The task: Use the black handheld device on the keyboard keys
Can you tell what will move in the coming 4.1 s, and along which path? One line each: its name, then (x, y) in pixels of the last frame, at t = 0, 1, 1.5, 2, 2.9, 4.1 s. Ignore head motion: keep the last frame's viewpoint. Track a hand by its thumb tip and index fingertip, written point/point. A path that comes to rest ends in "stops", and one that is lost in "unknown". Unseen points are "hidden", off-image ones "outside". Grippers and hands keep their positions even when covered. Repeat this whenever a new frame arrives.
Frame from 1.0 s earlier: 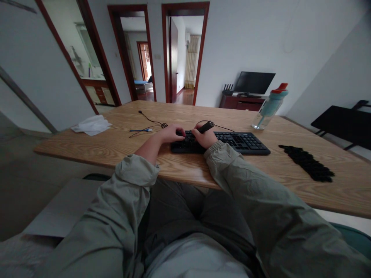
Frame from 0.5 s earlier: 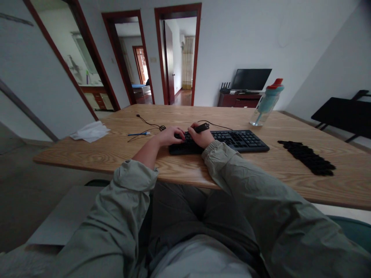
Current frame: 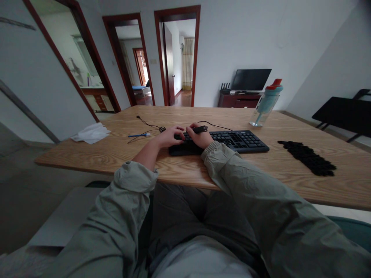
black handheld device: (199, 130) (193, 139) (179, 129) (187, 128) (198, 132) (199, 128)
left hand: (182, 143)/(184, 141) (182, 143)/(183, 144) (181, 143)/(186, 133) unknown
right hand: (186, 127)/(188, 132) (182, 139)/(184, 139) (177, 136)/(177, 136) (179, 137)/(181, 138) (186, 135)/(189, 139) (186, 129)/(188, 132)

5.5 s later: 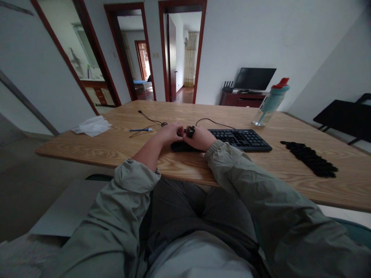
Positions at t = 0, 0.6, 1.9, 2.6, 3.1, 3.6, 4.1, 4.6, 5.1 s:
black handheld device: (190, 131) (193, 120) (196, 122) (199, 121) (203, 118) (239, 111) (246, 127) (242, 147) outside
right hand: (183, 135)/(185, 134) (183, 133)/(185, 131) (185, 134)/(188, 136) (186, 131)/(190, 135) (190, 128)/(192, 132) (216, 115)/(217, 121) (240, 132)/(233, 123) (241, 146)/(235, 138) (354, 184)/(363, 182)

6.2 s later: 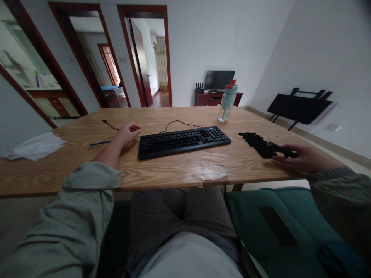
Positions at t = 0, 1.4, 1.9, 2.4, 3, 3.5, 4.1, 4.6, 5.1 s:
black handheld device: (282, 151) (185, 122) (184, 124) (170, 132) (169, 130) (169, 132) stops
left hand: (141, 131)/(140, 131) (170, 132)/(170, 129) (164, 132)/(163, 129) (148, 136)/(148, 136) (150, 140)/(150, 139) (149, 137)/(149, 139) (151, 140)/(150, 140) (150, 140)/(149, 139) (151, 143)/(151, 141)
right hand: (272, 159)/(276, 154) (180, 117)/(182, 124) (182, 123)/(182, 126) (160, 137)/(164, 139) (159, 135)/(164, 139) (161, 131)/(161, 131) (161, 135)/(162, 133) stops

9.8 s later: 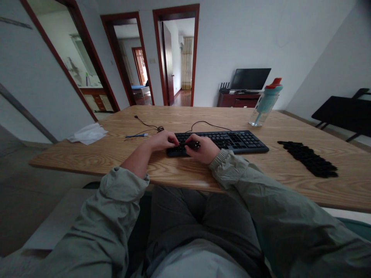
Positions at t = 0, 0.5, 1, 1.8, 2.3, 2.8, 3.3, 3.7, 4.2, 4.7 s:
black handheld device: (194, 144) (187, 152) (183, 145) (182, 128) (181, 125) (181, 124) (180, 122) (179, 123) (180, 122) (198, 124)
left hand: (175, 146)/(178, 146) (174, 145)/(175, 143) (174, 146)/(178, 143) (176, 145)/(176, 146) (177, 145)/(176, 143) (177, 143)/(176, 143) (175, 144)/(175, 145) (175, 144)/(176, 143) (170, 138)/(171, 138) (170, 136)/(171, 136)
right hand: (186, 148)/(186, 144) (181, 153)/(184, 149) (178, 148)/(180, 144) (175, 142)/(179, 141) (176, 141)/(177, 139) (176, 139)/(178, 139) (175, 118)/(172, 128) (172, 121)/(173, 131) (174, 124)/(173, 131) (187, 122)/(187, 127)

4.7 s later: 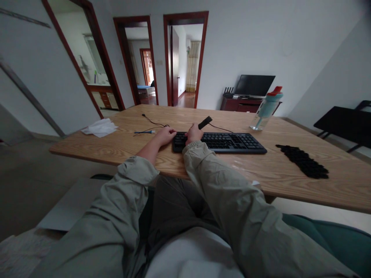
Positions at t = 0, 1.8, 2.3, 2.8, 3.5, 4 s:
black handheld device: (203, 124) outside outside outside (337, 177) hidden
small black keycap: hidden (342, 169) (343, 175) (343, 175) (323, 171) hidden
right hand: (193, 122)/(192, 126) (367, 157)/(363, 159) (362, 163)/(361, 164) (367, 168)/(362, 164) (332, 179)/(329, 175) unknown

